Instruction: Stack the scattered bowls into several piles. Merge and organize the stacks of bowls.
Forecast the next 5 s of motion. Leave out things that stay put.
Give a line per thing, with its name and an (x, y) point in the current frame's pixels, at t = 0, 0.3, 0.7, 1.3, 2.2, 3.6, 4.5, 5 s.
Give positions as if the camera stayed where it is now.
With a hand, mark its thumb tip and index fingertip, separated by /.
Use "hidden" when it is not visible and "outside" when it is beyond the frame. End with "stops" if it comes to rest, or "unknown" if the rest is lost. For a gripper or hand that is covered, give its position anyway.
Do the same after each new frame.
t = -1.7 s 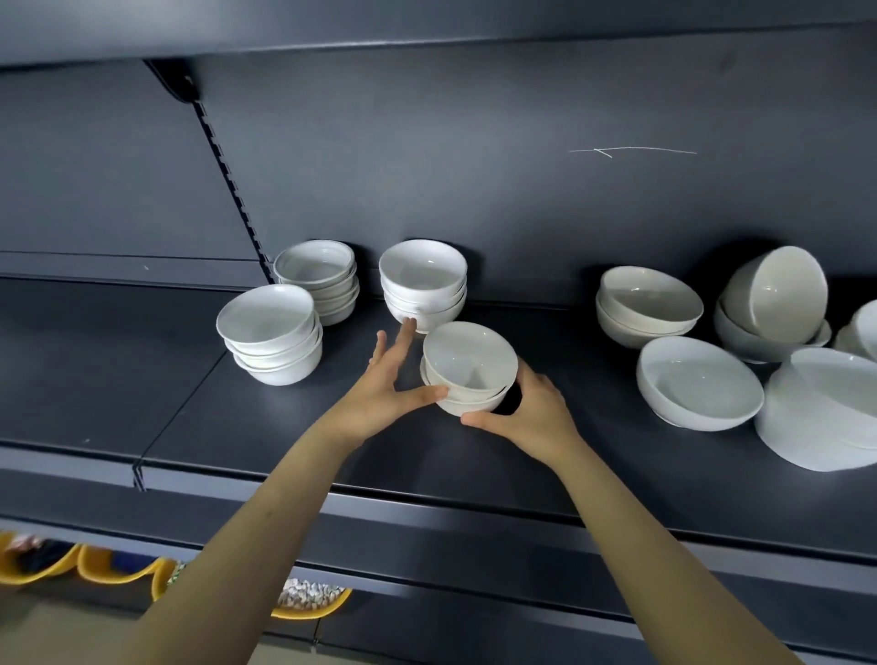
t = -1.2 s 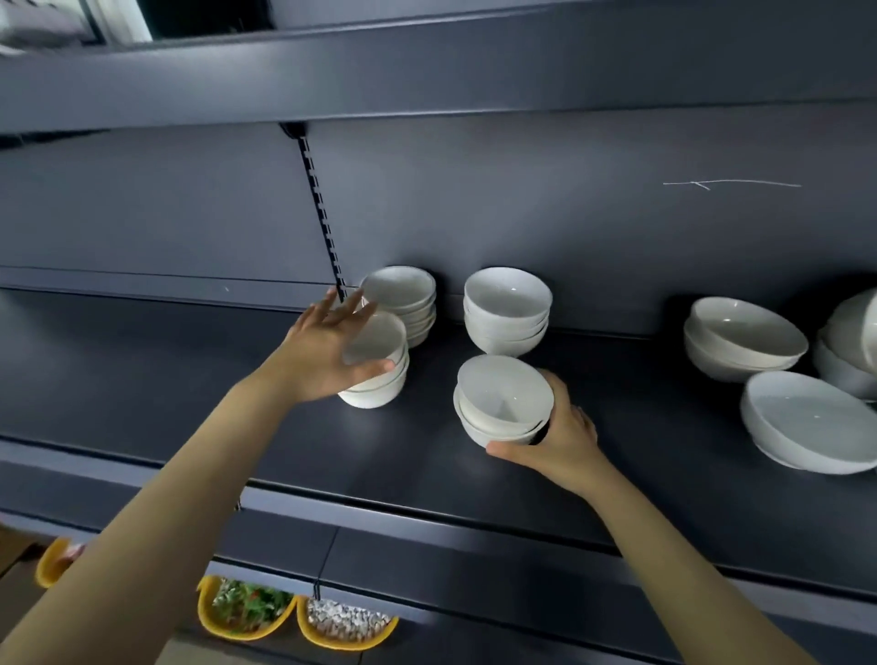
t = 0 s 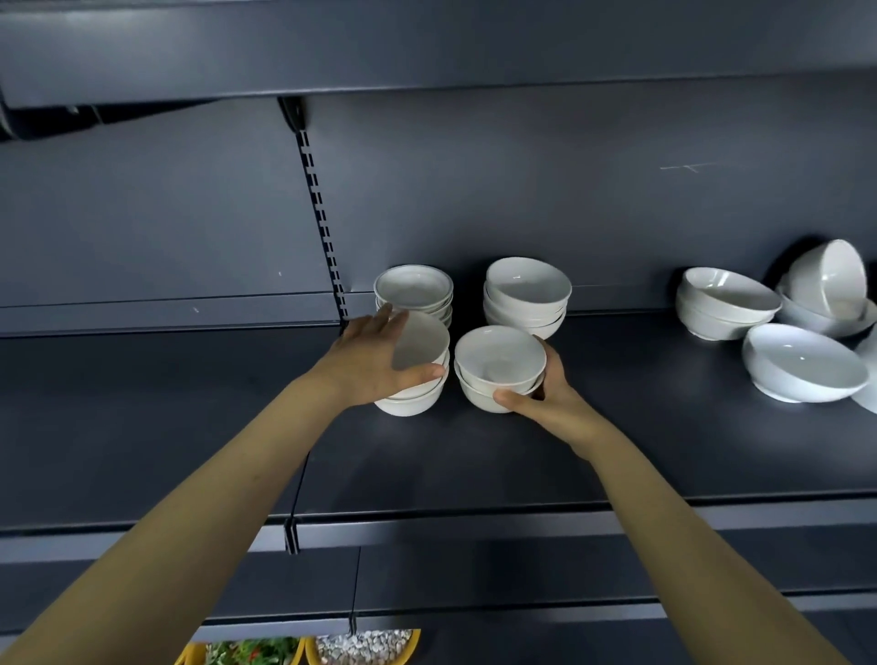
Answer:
white footed bowl: (803, 363) (803, 363) (803, 363) (790, 357) (783, 362) (727, 305) (520, 271) (520, 277)
cream bowl: (730, 295) (730, 295) (730, 295) (731, 292) (722, 295) (622, 375) (644, 371) (648, 368)
left hand: (443, 371)/(408, 304) (477, 359)/(462, 296) (660, 352)/(647, 297) (751, 309)/(705, 276) (705, 295)/(689, 291) (596, 373)/(589, 368) (667, 410)/(609, 345) (657, 411)/(628, 345)
right hand: (493, 396)/(525, 337) (564, 382)/(585, 322) (775, 383)/(810, 331) (801, 385)/(809, 318) (815, 399)/(786, 331) (750, 337)/(712, 272) (523, 290)/(511, 242) (528, 301)/(514, 248)

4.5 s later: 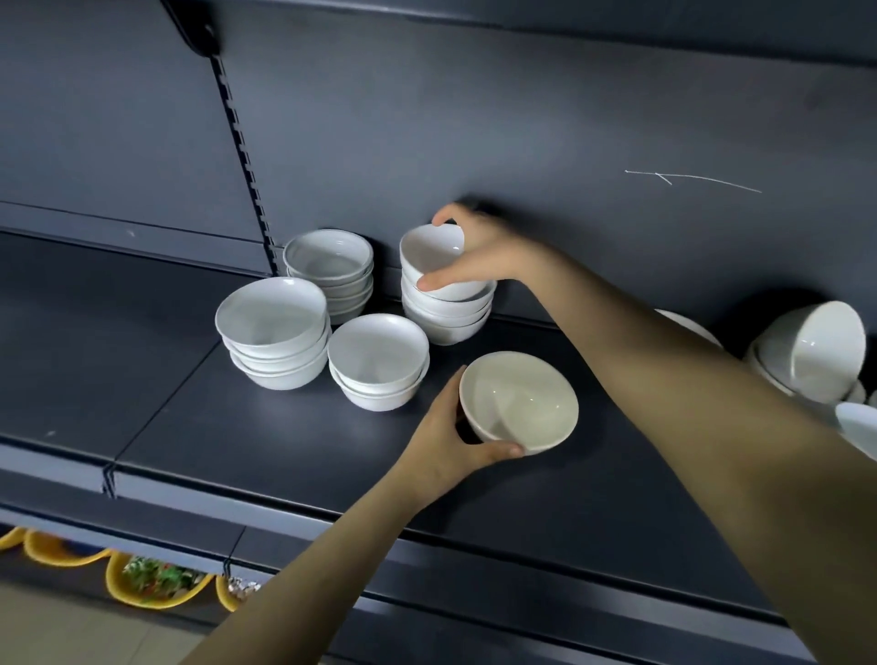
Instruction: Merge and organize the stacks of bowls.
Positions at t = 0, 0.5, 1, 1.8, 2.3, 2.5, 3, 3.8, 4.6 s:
cream bowl: (518, 403) (519, 402) (522, 394) (546, 334) (567, 330) (560, 336) (561, 353) stops
cream bowl: (692, 329) (692, 329) (692, 329) (669, 348) (665, 295) (609, 298) (567, 316) (576, 332) (576, 332)
small deep white bowl: (861, 428) (861, 428) (861, 428) (861, 428) (861, 428) (861, 428) (861, 428) (876, 450) (825, 442)
left hand: (525, 453)/(489, 365) (519, 451)/(500, 370) (527, 445)/(483, 366) (555, 376)/(516, 320) (572, 363)/(521, 309) (570, 361)/(520, 312) (567, 360)/(526, 321) (632, 423)/(621, 383) (848, 357)/(797, 335)
right hand: (418, 283)/(433, 226) (422, 296)/(438, 233) (564, 295)/(576, 282) (629, 364)/(674, 310) (630, 304)/(674, 265) (584, 312)/(615, 266) (548, 333)/(576, 283) (826, 441)/(851, 371) outside

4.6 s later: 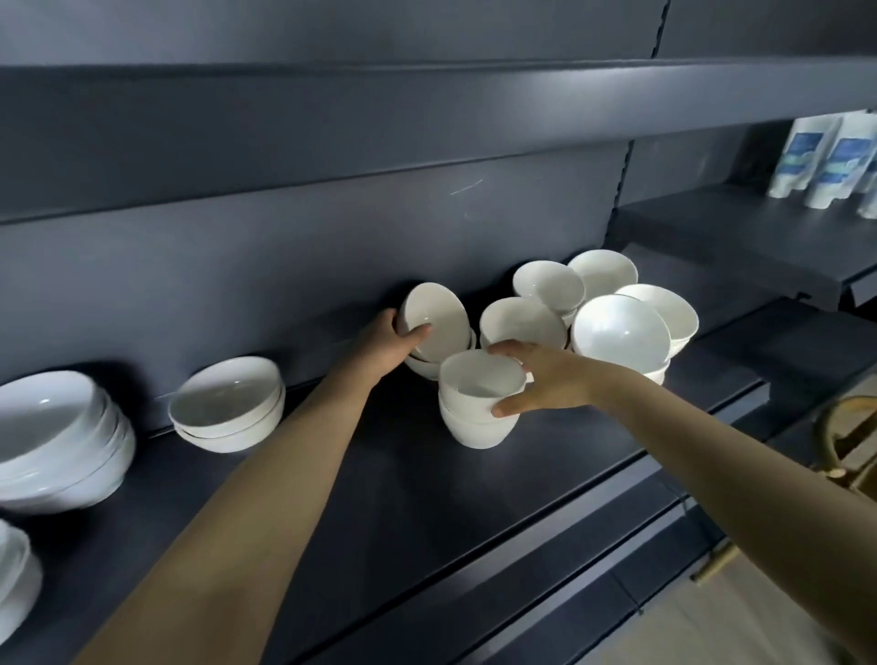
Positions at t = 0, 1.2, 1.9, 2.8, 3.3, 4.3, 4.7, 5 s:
cream bowl: (434, 321) (274, 329) (219, 370) (225, 382) (221, 384) (221, 394) stops
small deep white bowl: (481, 381) (472, 376) (353, 395) (347, 390) (341, 375) stops
small deep white bowl: (478, 425) (478, 425) (478, 425) (478, 425) (478, 425) (480, 403) (381, 454) (300, 484)
white footed bowl: (428, 366) (428, 366) (428, 366) (428, 366) (428, 366) (428, 366) (436, 349) (436, 350)
left hand: (433, 325)/(410, 320) (218, 343)/(241, 350) (156, 387)/(178, 386) (163, 402)/(182, 399) (154, 398)/(172, 408) (494, 437)/(461, 381) (393, 497)/(351, 430) (312, 532)/(263, 466)
right hand: (491, 410)/(488, 345) (466, 397)/(464, 327) (335, 426)/(344, 352) (324, 414)/(342, 351) (329, 397)/(336, 329) (464, 330)/(468, 314) (423, 373)/(432, 312) (401, 380)/(414, 312)

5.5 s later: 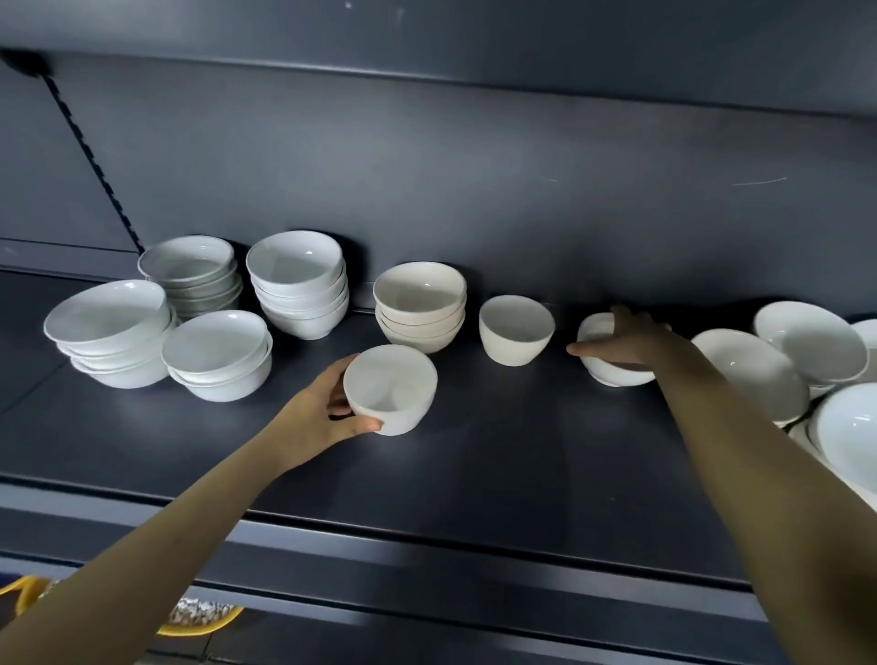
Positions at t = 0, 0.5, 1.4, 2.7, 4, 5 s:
small deep white bowl: (517, 329) (517, 329) (517, 329) (517, 330) (512, 367) (500, 356)
small deep white bowl: (391, 388) (376, 380) (359, 378) (395, 380) (531, 323) (525, 313)
white footed bowl: (615, 350) (566, 334) (414, 275) stops
left hand: (376, 429)/(369, 359) (372, 417)/(365, 346) (365, 414)/(363, 343) (391, 423)/(370, 340) (524, 358)/(507, 305) (528, 338)/(518, 267)
right hand: (566, 348)/(617, 304) (511, 350)/(545, 283) (367, 297)/(403, 230) (506, 354)/(547, 326) (515, 378)/(537, 338) (510, 356)/(547, 321)

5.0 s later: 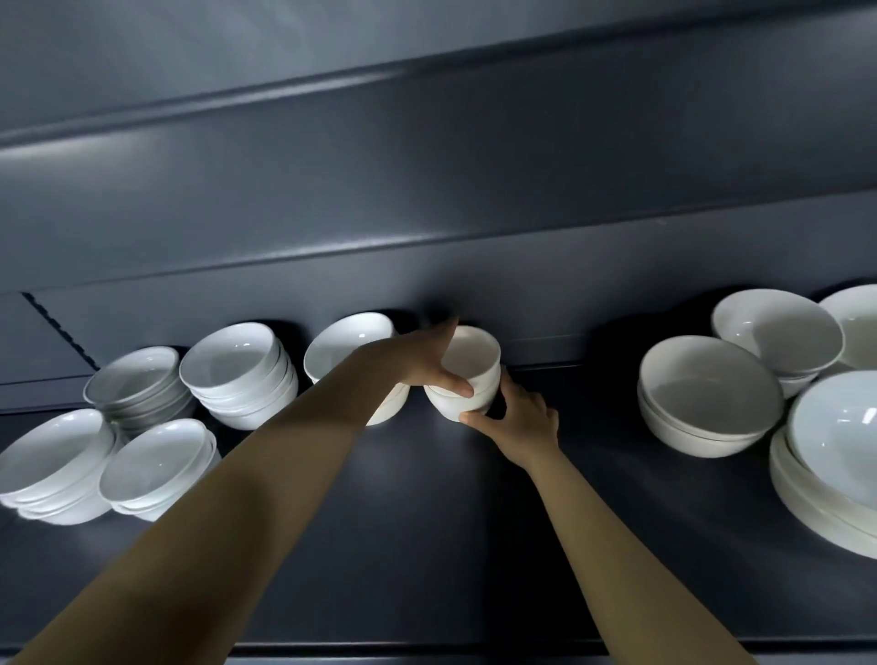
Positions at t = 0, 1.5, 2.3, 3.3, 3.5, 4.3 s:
cream bowl: (710, 387) (710, 387) (719, 385) (366, 481) (336, 489) (349, 467)
glossy white bowl: (839, 435) (839, 435) (837, 434) (512, 428) (466, 462) (443, 433)
left hand: (471, 389)/(453, 315) (724, 453)/(698, 333) (746, 443)/(713, 336) (368, 542)/(354, 418) (338, 550)/(323, 435) (353, 532)/(292, 425)
right hand: (463, 409)/(499, 361) (870, 494)/outside (843, 488)/(850, 365) (470, 496)/(474, 371) (413, 531)/(434, 408) (401, 487)/(409, 375)

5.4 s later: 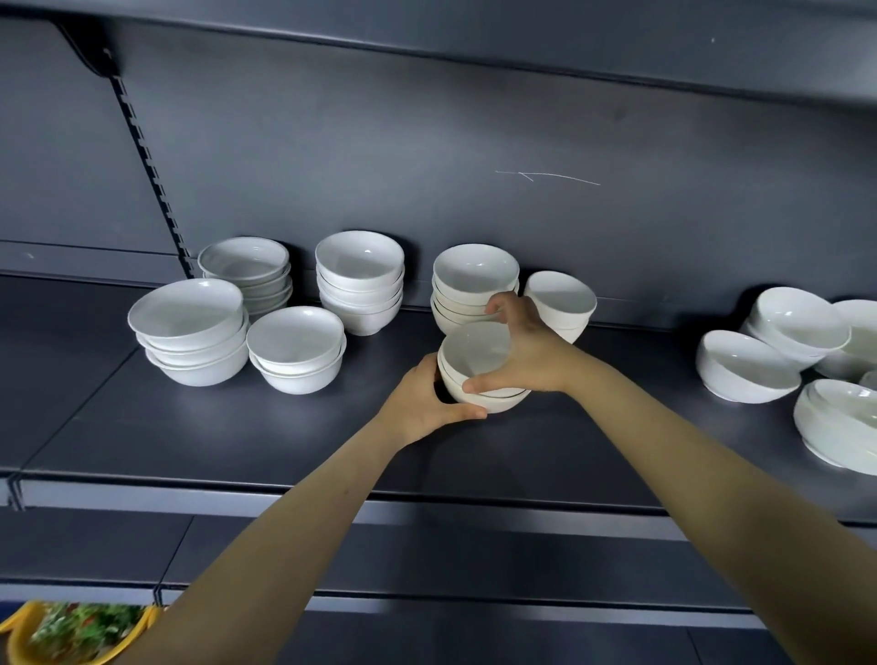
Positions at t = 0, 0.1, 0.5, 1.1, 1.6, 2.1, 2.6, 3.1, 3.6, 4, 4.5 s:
glossy white bowl: (481, 358) (482, 358) (486, 356) (499, 371) stops
cream bowl: (843, 411) (843, 411) (843, 411) (843, 411) (866, 415) (849, 415) (829, 352) (601, 318) (488, 338) (484, 341) (493, 342)
left hand: (485, 415)/(456, 359) (485, 416)/(456, 360) (478, 424)/(441, 345) (605, 351)/(578, 300) (784, 408)/(749, 347) (775, 393)/(741, 346) (736, 384)/(694, 322) (516, 409)/(439, 331) (490, 406)/(449, 352) (491, 406)/(447, 355) (442, 399)/(430, 347)
right hand: (465, 389)/(484, 314) (465, 389)/(488, 319) (478, 385)/(491, 301) (716, 380)/(702, 305) outside/(869, 361) outside/(845, 372) (870, 396)/(833, 306) (618, 362)/(600, 266) (481, 384)/(486, 278) (472, 387)/(481, 284) (518, 389)/(502, 309)

